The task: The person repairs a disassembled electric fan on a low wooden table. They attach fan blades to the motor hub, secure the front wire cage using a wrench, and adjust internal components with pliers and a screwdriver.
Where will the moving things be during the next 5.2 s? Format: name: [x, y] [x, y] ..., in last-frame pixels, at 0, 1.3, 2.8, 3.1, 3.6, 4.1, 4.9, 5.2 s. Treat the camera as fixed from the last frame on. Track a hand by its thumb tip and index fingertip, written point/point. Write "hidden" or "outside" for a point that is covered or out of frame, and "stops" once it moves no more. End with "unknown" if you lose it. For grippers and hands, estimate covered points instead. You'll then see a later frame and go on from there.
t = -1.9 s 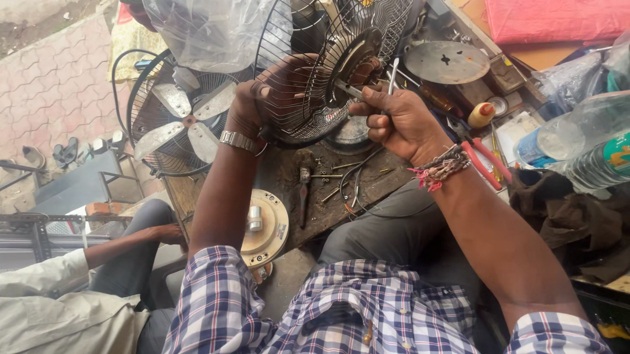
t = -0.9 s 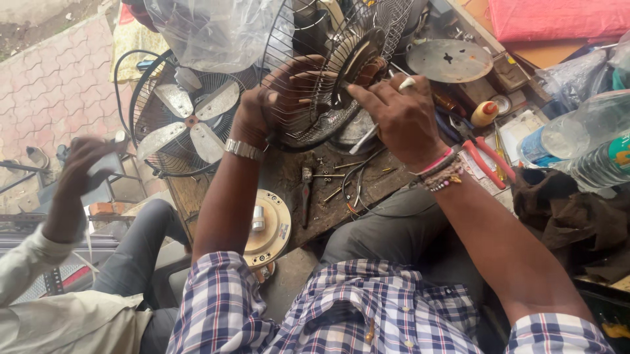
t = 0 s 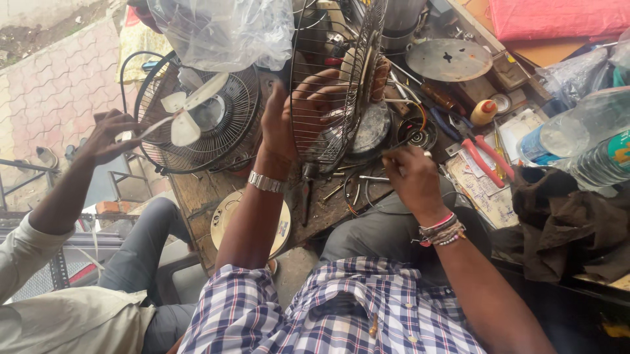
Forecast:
left hand: [288, 86]/[333, 73] [342, 83]/[350, 84] [345, 94]/[348, 82] [350, 90]/[356, 92] [347, 88]/[349, 93] [346, 92]/[350, 91] [351, 87]/[356, 89] [350, 89]/[355, 92]
right hand: [386, 162]/[386, 154] [364, 124]/[363, 95] [364, 97]/[368, 90] stops

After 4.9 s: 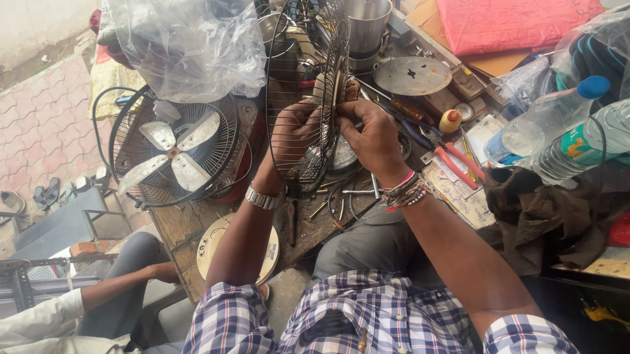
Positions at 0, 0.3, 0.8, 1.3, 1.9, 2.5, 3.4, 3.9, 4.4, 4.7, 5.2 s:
round black motor end cap: [395, 144] [395, 144] [395, 144] [395, 144] [395, 144] [395, 144] [395, 144] [398, 138] [415, 71] [391, 72] [391, 72]
small metal bolt with nut: hidden hidden [363, 163] [361, 210] [413, 164] hidden hidden hidden hidden hidden hidden
left hand: [325, 108]/[329, 109] [324, 110]/[329, 112] [282, 186]/[286, 186] [356, 216]/[360, 211] [400, 166]/[399, 163] [395, 158]/[397, 151] [350, 218]/[351, 212] [349, 223]/[350, 216] [349, 227]/[353, 219] [322, 224]/[323, 216] [252, 173]/[254, 161]
right hand: [339, 119]/[339, 110] [339, 119]/[340, 110] [371, 170]/[373, 162] [368, 214]/[368, 206] [416, 165]/[418, 161] [407, 163]/[409, 156] [374, 190]/[375, 186] [403, 156]/[408, 145] [421, 94]/[423, 89] [415, 103]/[414, 98] [363, 192]/[367, 183]

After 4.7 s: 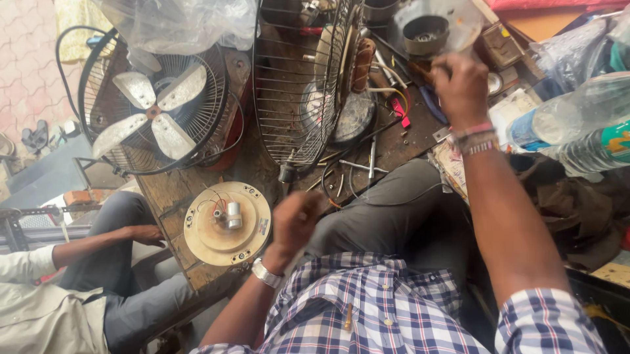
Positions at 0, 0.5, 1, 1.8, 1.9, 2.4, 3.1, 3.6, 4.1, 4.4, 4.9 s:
black wire fan cage with motor: [313, 77] [313, 77] [312, 77] [316, 75] [316, 74] [322, 72] stops
metal T-handle socket wrench: [369, 168] [364, 170] [429, 161] [390, 116] [390, 116] [385, 111] [384, 118] [383, 113] [369, 118] [370, 109] [361, 105]
left hand: [317, 202]/[319, 194] [240, 146]/[243, 131] [299, 109]/[311, 98] [328, 98]/[335, 94] stops
right hand: [434, 68]/[434, 62] [364, 165]/[369, 155] [424, 144]/[429, 134] [382, 107]/[380, 103] [383, 107]/[381, 104] [382, 114]/[387, 107] [372, 117]/[373, 90] [381, 108]/[377, 95] [368, 127]/[368, 118] [370, 117]/[368, 101] [361, 115]/[361, 108]

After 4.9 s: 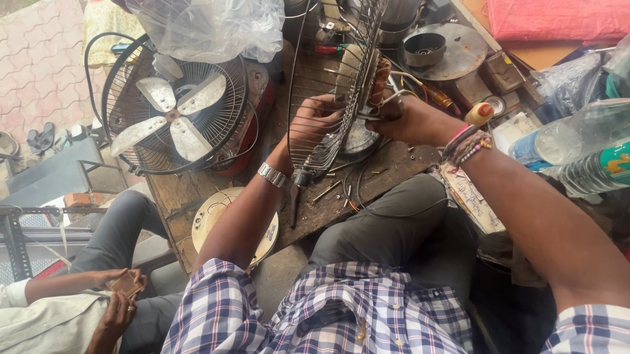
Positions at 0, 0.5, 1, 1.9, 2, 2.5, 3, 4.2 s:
black wire fan cage with motor: [340, 84] [339, 83] [339, 84] [337, 91] [337, 91] [337, 91] [337, 91] [383, 89]
metal T-handle socket wrench: [379, 116] [376, 121] [389, 123] [478, 171] [470, 172] [500, 189] [417, 249] [402, 211]
red-handled pliers: [480, 157] [480, 157] [480, 157] [480, 157] [471, 154] [499, 144] [353, 225] [274, 122]
left hand: [344, 113]/[350, 108] [342, 114]/[348, 106] [343, 111]/[346, 111] [337, 217]/[324, 218] [350, 224]/[338, 222] [385, 226]/[382, 210] [377, 238]/[399, 209] [294, 177]/[311, 153]
right hand: [372, 130]/[372, 123] [373, 131]/[375, 119] [376, 133]/[379, 121] [470, 178]/[488, 159] [467, 178]/[484, 163] [500, 166]/[514, 165] [384, 244]/[392, 233] [385, 201]/[391, 197]

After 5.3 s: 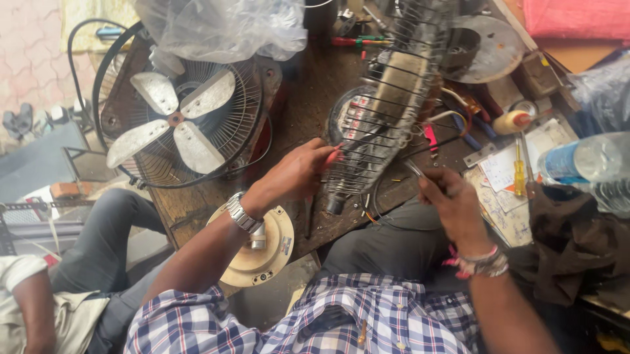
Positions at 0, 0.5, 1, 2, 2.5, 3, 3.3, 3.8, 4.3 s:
black wire fan cage with motor: [394, 98] [365, 86] [361, 80] [365, 80] [370, 79] [372, 80] [369, 81] [369, 81] [372, 77]
metal T-handle socket wrench: [421, 177] [436, 132] [435, 128] [443, 130] [437, 124] [427, 164] [407, 181] [365, 198] [372, 199]
red-handled pliers: [338, 153] [333, 151] [334, 153] [336, 149] [337, 150] [337, 153] [329, 151] [309, 163] [308, 198]
left hand: [318, 185]/[335, 159] [327, 169]/[334, 156] [332, 164]/[333, 159] [327, 166]/[334, 149] [334, 162]/[336, 152] [334, 162]/[334, 154] [317, 173]/[328, 156] [301, 173]/[295, 163] [374, 117]/[381, 114]
right hand: [423, 181]/[423, 178] [408, 138]/[409, 142] [405, 137]/[412, 143] [408, 136]/[407, 141] [413, 129]/[409, 131] [423, 141]/[416, 126] [397, 178]/[397, 156] [368, 211]/[358, 187] [384, 133]/[386, 118]

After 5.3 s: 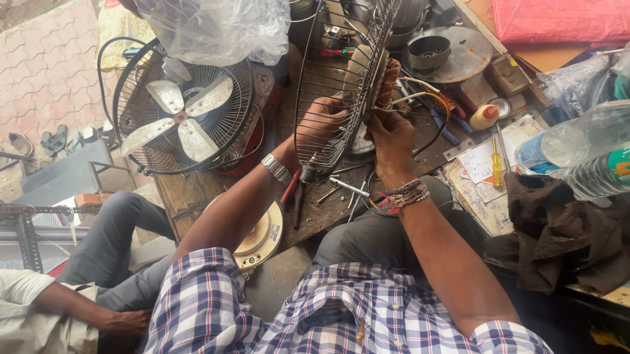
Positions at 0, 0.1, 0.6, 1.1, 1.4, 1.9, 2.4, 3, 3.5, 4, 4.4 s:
black wire fan cage with motor: [352, 79] [352, 77] [352, 80] [349, 81] [349, 80] [345, 82] [344, 78] [333, 82] [334, 81] stops
left hand: [353, 111]/[362, 108] [353, 111]/[361, 109] [352, 111]/[360, 111] [350, 111]/[357, 106] [351, 112]/[357, 104] [349, 110]/[357, 104] [353, 109]/[359, 104] [340, 114]/[346, 98] [347, 110]/[355, 102] [349, 110]/[357, 104] [348, 110]/[354, 107]

